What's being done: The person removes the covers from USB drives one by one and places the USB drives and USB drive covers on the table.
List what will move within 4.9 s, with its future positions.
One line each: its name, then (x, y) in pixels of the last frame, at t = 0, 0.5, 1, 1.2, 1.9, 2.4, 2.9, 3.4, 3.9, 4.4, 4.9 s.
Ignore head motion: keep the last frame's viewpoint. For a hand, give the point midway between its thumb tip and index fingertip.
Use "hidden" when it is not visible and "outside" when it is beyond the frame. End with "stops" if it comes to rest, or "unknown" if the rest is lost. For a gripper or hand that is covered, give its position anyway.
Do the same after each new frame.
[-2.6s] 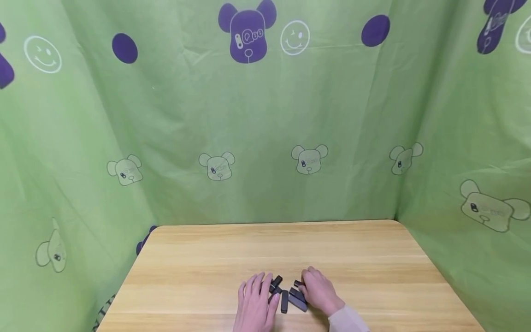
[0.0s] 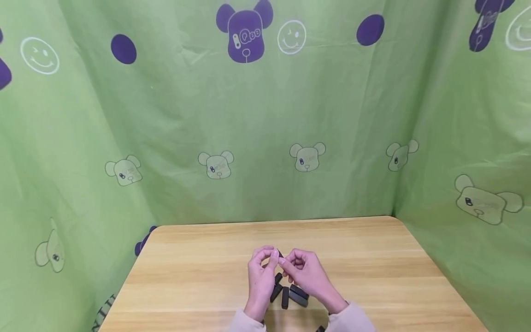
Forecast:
black USB drive: (282, 257) (288, 261) (307, 236) (313, 231) (320, 233) (327, 243) (328, 245) stops
black USB drive cover: (257, 237) (243, 233) (254, 240) (260, 242) (273, 246) (277, 251) (282, 253) (280, 252) (283, 252) (291, 254) (304, 249)
left hand: (291, 250) (256, 231) (271, 239) (275, 242) (287, 245) (292, 250) (296, 252) (294, 251) (296, 250) (302, 251) (316, 246)
right hand: (293, 263) (300, 264) (319, 240) (325, 235) (333, 237) (338, 247) (342, 250) (342, 251) (342, 249) (346, 247) (346, 238)

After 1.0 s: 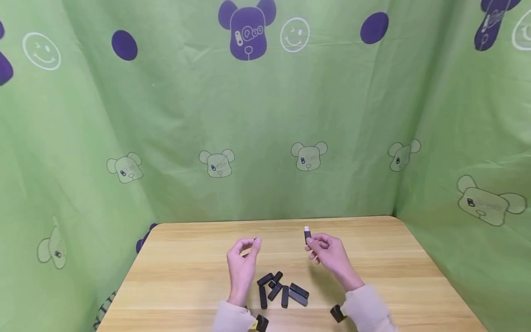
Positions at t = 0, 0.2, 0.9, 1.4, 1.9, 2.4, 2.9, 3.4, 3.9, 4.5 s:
black USB drive: (308, 235) (314, 231) (321, 232) (327, 242) (329, 245) stops
black USB drive cover: (256, 239) (261, 242) (274, 245) (278, 250) (283, 253) (281, 252) (284, 252) (292, 254) (305, 249) (318, 245)
left hand: (272, 239) (276, 242) (288, 245) (293, 249) (297, 252) (295, 250) (297, 249) (303, 250) (317, 246) (329, 245)
right hand: (320, 239) (326, 234) (333, 237) (339, 246) (342, 250) (343, 250) (343, 248) (346, 246) (346, 238) (341, 236)

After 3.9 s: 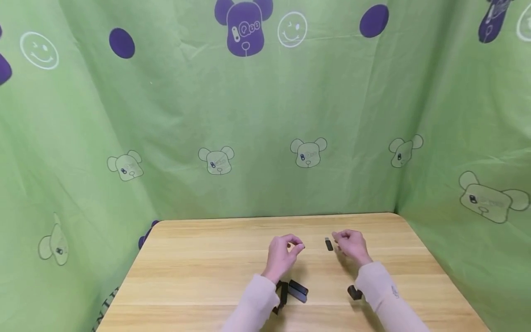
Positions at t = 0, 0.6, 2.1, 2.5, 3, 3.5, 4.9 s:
black USB drive cover: (304, 246) (318, 243) stops
left hand: (316, 243) (329, 242) (335, 249) (331, 242) (308, 233) (300, 244) (299, 259)
right hand: (346, 235) (340, 233) (328, 276) (328, 276) (327, 270) (322, 266) (309, 282)

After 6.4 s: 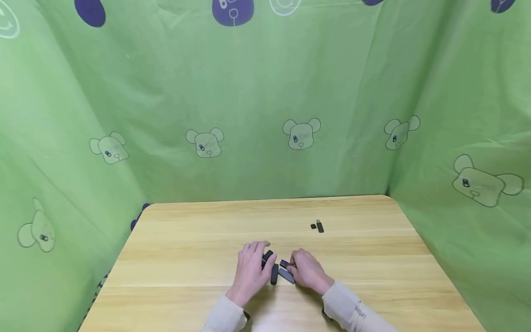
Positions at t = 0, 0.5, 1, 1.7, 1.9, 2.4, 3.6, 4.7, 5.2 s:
black USB drive: (286, 265) (286, 263) (288, 261) (290, 253) (290, 248) (290, 241) (283, 247) (278, 254) (278, 252)
black USB drive cover: (283, 263) (283, 261) (284, 259) (285, 250) (285, 245) (283, 238) (277, 244) stops
left hand: (285, 247) (285, 248) (284, 248) (286, 245) (288, 243) (291, 238) (289, 241) stops
right hand: (302, 266) (302, 265) (303, 263) (303, 255) (304, 249) (303, 243) (293, 248) stops

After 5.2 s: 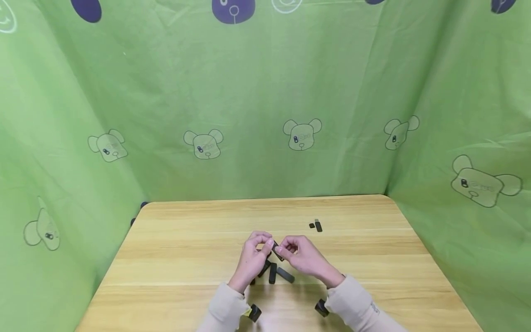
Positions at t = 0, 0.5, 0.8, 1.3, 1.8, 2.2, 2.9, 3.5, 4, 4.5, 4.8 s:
black USB drive: (278, 252) (291, 253) (299, 233) (304, 215) (306, 209) (305, 213) (304, 220) (302, 224) stops
black USB drive cover: (274, 243) (263, 236) (257, 232) (257, 232) (258, 231) (258, 232) (259, 233) (258, 234) (260, 234) stops
right hand: (291, 251) (304, 252) (311, 234) (316, 218) (320, 212) (318, 217) (317, 224) (316, 229) stops

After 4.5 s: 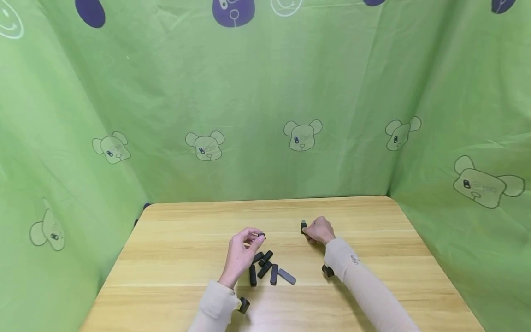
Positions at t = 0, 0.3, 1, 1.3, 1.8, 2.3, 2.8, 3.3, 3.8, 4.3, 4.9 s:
black USB drive cover: (262, 235) (264, 236) (268, 229) (274, 224) (281, 219) (289, 219) (293, 222) (295, 226) stops
left hand: (277, 233) (278, 235) (283, 229) (288, 224) (295, 218) (302, 218) (306, 221) (309, 223) (308, 227) (305, 222) (299, 209)
right hand: (317, 231) (317, 231) (324, 214) (324, 211) (319, 213) (315, 226) (313, 246) (311, 261) (310, 265) (311, 264) (314, 255)

